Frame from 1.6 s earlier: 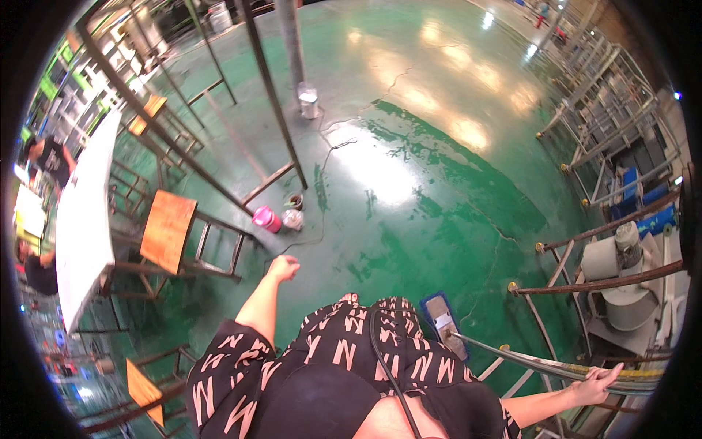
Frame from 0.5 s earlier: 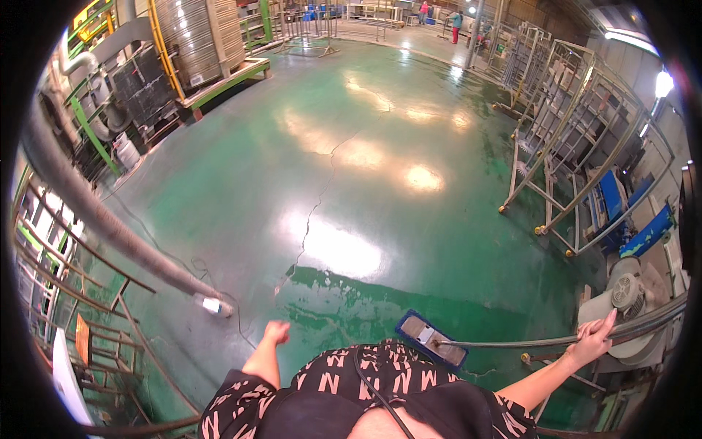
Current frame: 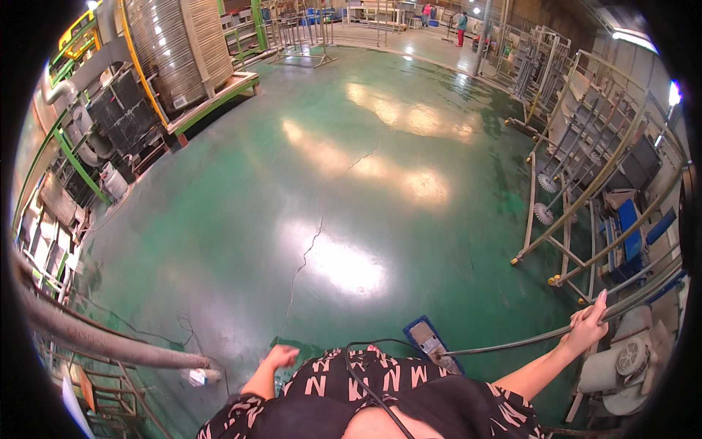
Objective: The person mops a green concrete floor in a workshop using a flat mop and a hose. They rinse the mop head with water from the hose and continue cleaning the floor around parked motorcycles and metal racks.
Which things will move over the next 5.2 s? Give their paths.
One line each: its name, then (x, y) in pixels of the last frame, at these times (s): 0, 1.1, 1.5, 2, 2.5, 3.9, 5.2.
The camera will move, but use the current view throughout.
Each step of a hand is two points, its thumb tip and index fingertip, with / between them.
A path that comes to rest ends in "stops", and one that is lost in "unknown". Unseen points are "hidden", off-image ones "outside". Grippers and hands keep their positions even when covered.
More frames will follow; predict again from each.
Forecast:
blue flat mop with metal handle: (433, 349) (437, 108) (432, 92) (430, 82) (438, 61) (435, 43) (443, 36)
left hand: (301, 350)/(299, 351) (426, 62)/(432, 64) (420, 52)/(424, 55) (421, 46)/(426, 47) (430, 26)/(429, 28) (429, 21)/(430, 20) (409, 55)/(408, 56)
right hand: (609, 296)/(592, 314) (509, 74)/(505, 82) (493, 60)/(488, 66) (486, 52)/(482, 55) (474, 39)/(472, 43) (463, 28)/(461, 30) (462, 27)/(461, 28)

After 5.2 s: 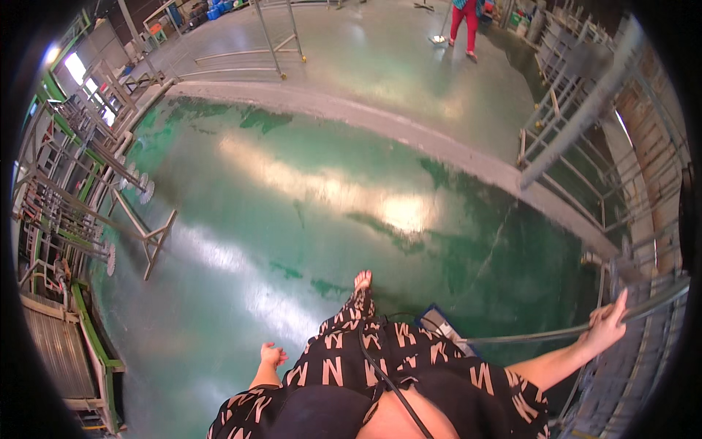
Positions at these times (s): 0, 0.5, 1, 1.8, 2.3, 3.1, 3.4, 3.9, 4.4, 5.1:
blue flat mop with metal handle: (446, 334) (437, 129) (419, 54) (399, 16) (386, 15) outside outside outside outside outside
left hand: (281, 352)/(278, 348) (352, 136)/(351, 135) (325, 175)/(327, 177) (346, 77)/(346, 80) (337, 66)/(337, 68) (340, 52)/(338, 53) (343, 34)/(345, 34) outside/(369, 1) (356, 14)/(356, 15) outside
right hand: (624, 293)/(611, 299) (580, 97)/(572, 111) (502, 17)/(498, 24) outside outside outside outside outside outside outside

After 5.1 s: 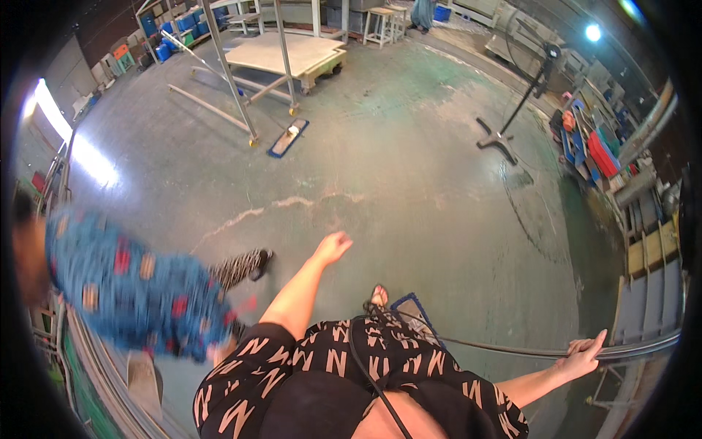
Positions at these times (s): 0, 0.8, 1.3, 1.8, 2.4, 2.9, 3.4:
blue flat mop with metal handle: (419, 326) (436, 79) (437, 46) (438, 27) (458, 21) (469, 25) (492, 29)
left hand: (351, 243)/(346, 241) (338, 119)/(334, 127) (358, 102)/(355, 108) (374, 58)/(372, 63) (407, 49)/(403, 52) (425, 41)/(423, 45) (469, 38)/(467, 40)
right hand: (607, 332)/(587, 347) (525, 57)/(520, 66) (492, 32)/(489, 37) (481, 16)/(478, 19) (489, 15)/(486, 17) (504, 18)/(501, 20) (518, 26)/(514, 27)

